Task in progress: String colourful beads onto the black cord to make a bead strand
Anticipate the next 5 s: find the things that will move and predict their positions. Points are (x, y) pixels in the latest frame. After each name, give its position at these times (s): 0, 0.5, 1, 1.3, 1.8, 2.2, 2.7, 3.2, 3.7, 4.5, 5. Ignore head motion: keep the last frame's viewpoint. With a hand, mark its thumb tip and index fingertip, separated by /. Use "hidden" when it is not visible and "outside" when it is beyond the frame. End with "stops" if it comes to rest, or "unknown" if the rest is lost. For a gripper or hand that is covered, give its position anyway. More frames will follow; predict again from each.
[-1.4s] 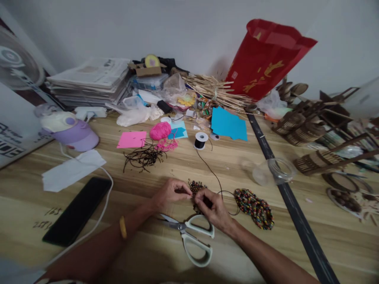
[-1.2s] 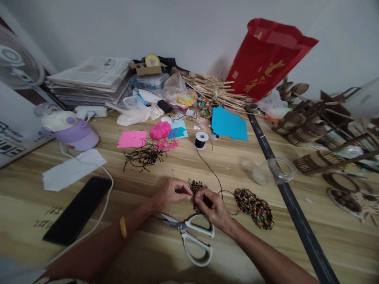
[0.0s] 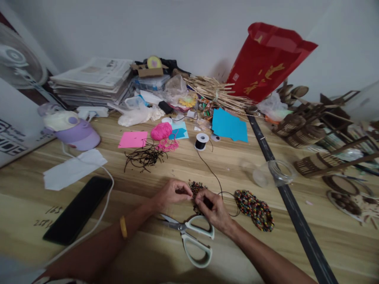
left hand: (192, 199)/(192, 198) (193, 200)/(193, 198) (193, 201)/(193, 199) (192, 200)/(192, 198) (192, 202)/(192, 200) (193, 202)/(191, 200) (193, 197)/(193, 198) (193, 195)/(193, 196) (187, 184)/(194, 182) (186, 189)/(188, 191) (187, 189)/(190, 192)

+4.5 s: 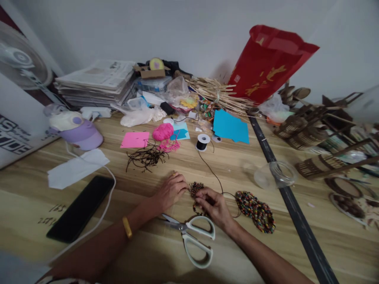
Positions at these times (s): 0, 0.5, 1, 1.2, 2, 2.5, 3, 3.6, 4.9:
left hand: (187, 189)/(189, 192) (188, 189)/(191, 192) (191, 195)/(191, 193) (191, 198)/(192, 195) (193, 200)/(192, 197) (193, 201)/(191, 198) (194, 202)/(192, 199) stops

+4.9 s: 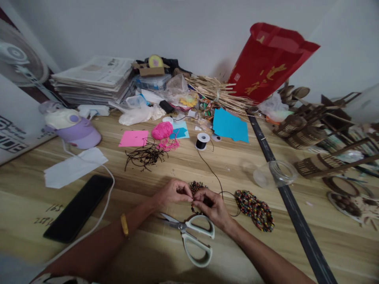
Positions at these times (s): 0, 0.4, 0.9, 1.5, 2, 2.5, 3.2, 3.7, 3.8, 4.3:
left hand: (193, 202)/(191, 200) (193, 201)/(191, 201) (193, 201)/(191, 201) (194, 198)/(192, 198) (192, 195)/(193, 195) (192, 193)/(193, 194) (188, 188)/(189, 190) stops
right hand: (194, 202)/(194, 201) (194, 203)/(194, 204) (194, 203)/(194, 203) (195, 203)/(194, 201) (201, 198)/(200, 200) (214, 196)/(213, 199) (196, 203)/(191, 203) (195, 209)/(194, 213) (197, 209)/(196, 213) (193, 214)/(190, 215)

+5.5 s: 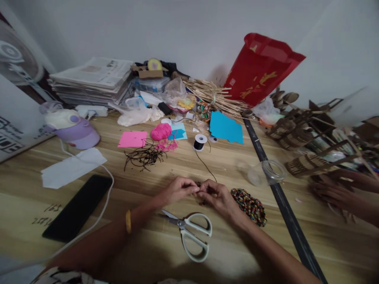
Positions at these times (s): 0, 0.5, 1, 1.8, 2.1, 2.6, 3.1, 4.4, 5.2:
left hand: (199, 191)/(198, 196) (193, 192)/(193, 196) (193, 191)/(194, 194) (191, 187)/(190, 191) (192, 192)/(192, 194) (192, 193)/(193, 195) (192, 193)/(192, 195) (187, 188)/(189, 190) (191, 189)/(191, 190)
right hand: (198, 193)/(201, 196) (197, 193)/(196, 194) (195, 199)/(195, 196) (202, 202)/(201, 204) (207, 206)/(207, 206) (197, 195)/(195, 198) (197, 194)/(194, 196) (200, 191)/(196, 193) (200, 190)/(197, 191)

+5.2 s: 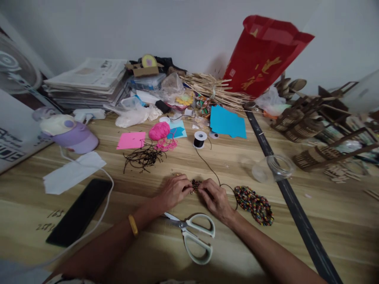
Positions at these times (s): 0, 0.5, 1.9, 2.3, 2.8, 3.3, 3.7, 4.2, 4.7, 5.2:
left hand: (192, 189)/(192, 190) (190, 187)/(191, 189) (195, 196)/(194, 193) stops
right hand: (201, 190)/(198, 192) (201, 191)/(198, 192) (201, 196)/(198, 197) (200, 196)/(197, 198) (201, 196)/(198, 198) (200, 197)/(197, 198) (201, 196)/(198, 198) (200, 196)/(197, 198) (200, 197)/(197, 198) (198, 200)/(196, 200)

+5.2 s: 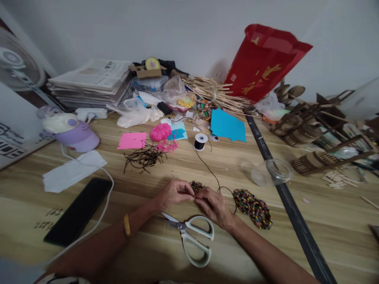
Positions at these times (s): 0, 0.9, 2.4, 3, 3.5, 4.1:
right hand: (198, 202)/(196, 201) (195, 207)/(196, 203) (203, 192)/(200, 192) (203, 189)/(203, 192) (203, 189)/(201, 192) (203, 191)/(200, 195)

